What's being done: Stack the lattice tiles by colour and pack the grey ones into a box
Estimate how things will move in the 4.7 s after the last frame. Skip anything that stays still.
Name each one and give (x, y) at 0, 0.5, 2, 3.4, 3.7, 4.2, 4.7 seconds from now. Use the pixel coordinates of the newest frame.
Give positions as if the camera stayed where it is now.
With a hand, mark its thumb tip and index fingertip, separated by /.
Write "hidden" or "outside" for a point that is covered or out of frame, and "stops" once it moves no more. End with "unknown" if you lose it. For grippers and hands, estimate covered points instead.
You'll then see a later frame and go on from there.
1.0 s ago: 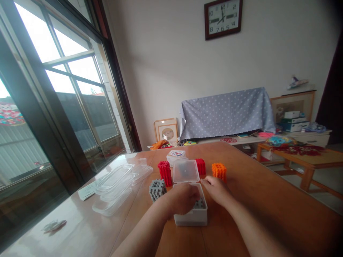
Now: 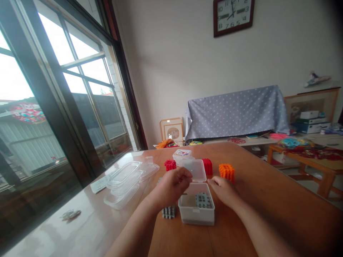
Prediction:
grey lattice tile: hidden (165, 184) (164, 181) (195, 195) (194, 197) (192, 200) (188, 200)
left hand: (190, 181)/(192, 182) (161, 185)/(166, 174) (162, 189)/(166, 177) (195, 206)/(198, 192) (194, 207)/(196, 194) (188, 198)/(192, 193) (178, 172)/(183, 173)

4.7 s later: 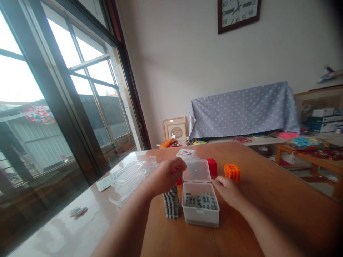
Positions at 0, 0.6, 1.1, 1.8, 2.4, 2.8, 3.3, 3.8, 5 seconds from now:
grey lattice tile: (167, 184) (167, 184) (167, 181) (203, 191) (199, 197) (200, 199) (206, 201) hidden (207, 200)
left hand: (181, 172)/(187, 173) (165, 193)/(170, 178) (168, 189)/(171, 176) (207, 205)/(208, 191) (202, 209)/(201, 195) (197, 202)/(199, 194) (200, 198)/(204, 197) unknown

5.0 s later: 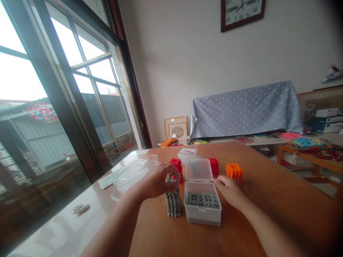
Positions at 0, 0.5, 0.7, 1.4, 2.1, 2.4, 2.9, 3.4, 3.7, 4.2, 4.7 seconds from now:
grey lattice tile: (173, 178) (206, 191) (209, 193) (209, 196) hidden hidden hidden hidden hidden hidden hidden
grey lattice tile: hidden (170, 185) (170, 185) (170, 185) (170, 185) (170, 185) (170, 185) (170, 185) (170, 185) (169, 186) (191, 186)
left hand: (175, 186)/(179, 177) (212, 203)/(210, 190) (215, 206)/(213, 192) (198, 209)/(203, 200) (191, 226)/(196, 209) (190, 225)/(195, 209) (189, 225)/(194, 209) (174, 220)/(176, 228) (144, 202)/(149, 194) (148, 195)/(160, 189) (150, 194)/(162, 191)
right hand: (214, 180)/(217, 189) (215, 178)/(217, 186) (216, 178)/(217, 185) (219, 174)/(218, 179) (202, 185)/(207, 194) (199, 188)/(202, 193) (197, 180)/(201, 186) (176, 183)/(177, 174) (170, 193)/(173, 182) (171, 193)/(173, 185) (195, 192)/(195, 184)

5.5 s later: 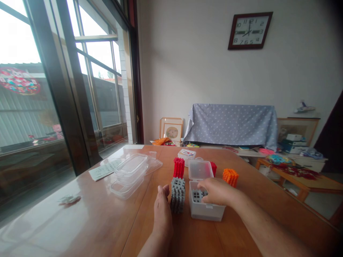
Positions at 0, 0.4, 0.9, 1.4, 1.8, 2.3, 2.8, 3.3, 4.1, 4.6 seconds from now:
grey lattice tile: (178, 183) (178, 183) (178, 184) (187, 179) (205, 187) (208, 194) (208, 197) (208, 198) hidden hidden
grey lattice tile: hidden hidden hidden (178, 185) (178, 185) (178, 185) (178, 185) (178, 185) (178, 185) (201, 187)
left hand: (161, 187)/(169, 186) (164, 186)/(172, 184) (173, 189)/(176, 184) (172, 188)/(177, 185) (171, 187)/(177, 188) (171, 186)/(177, 188) stops
right hand: (205, 202)/(200, 192) (194, 183)/(195, 182) (180, 191)/(182, 182) (189, 186)/(189, 176) (210, 193)/(207, 183) (214, 198)/(209, 188) (209, 191)/(207, 195) (207, 187)/(205, 190) (182, 193)/(182, 183) (208, 196)/(203, 185)

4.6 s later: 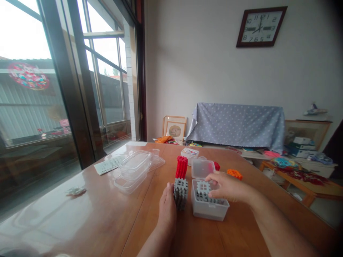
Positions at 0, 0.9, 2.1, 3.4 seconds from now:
grey lattice tile: (204, 186) (202, 193) (202, 191) (198, 192)
right hand: (211, 195)/(206, 184) (202, 191)/(197, 193) (206, 200)/(201, 190) (212, 187)/(214, 192)

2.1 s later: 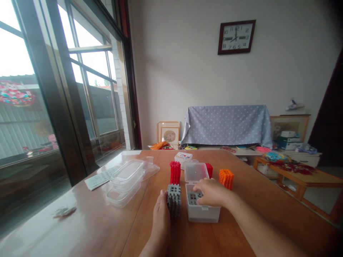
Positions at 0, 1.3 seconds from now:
right hand: (200, 204)/(195, 194) (205, 189)/(208, 194)

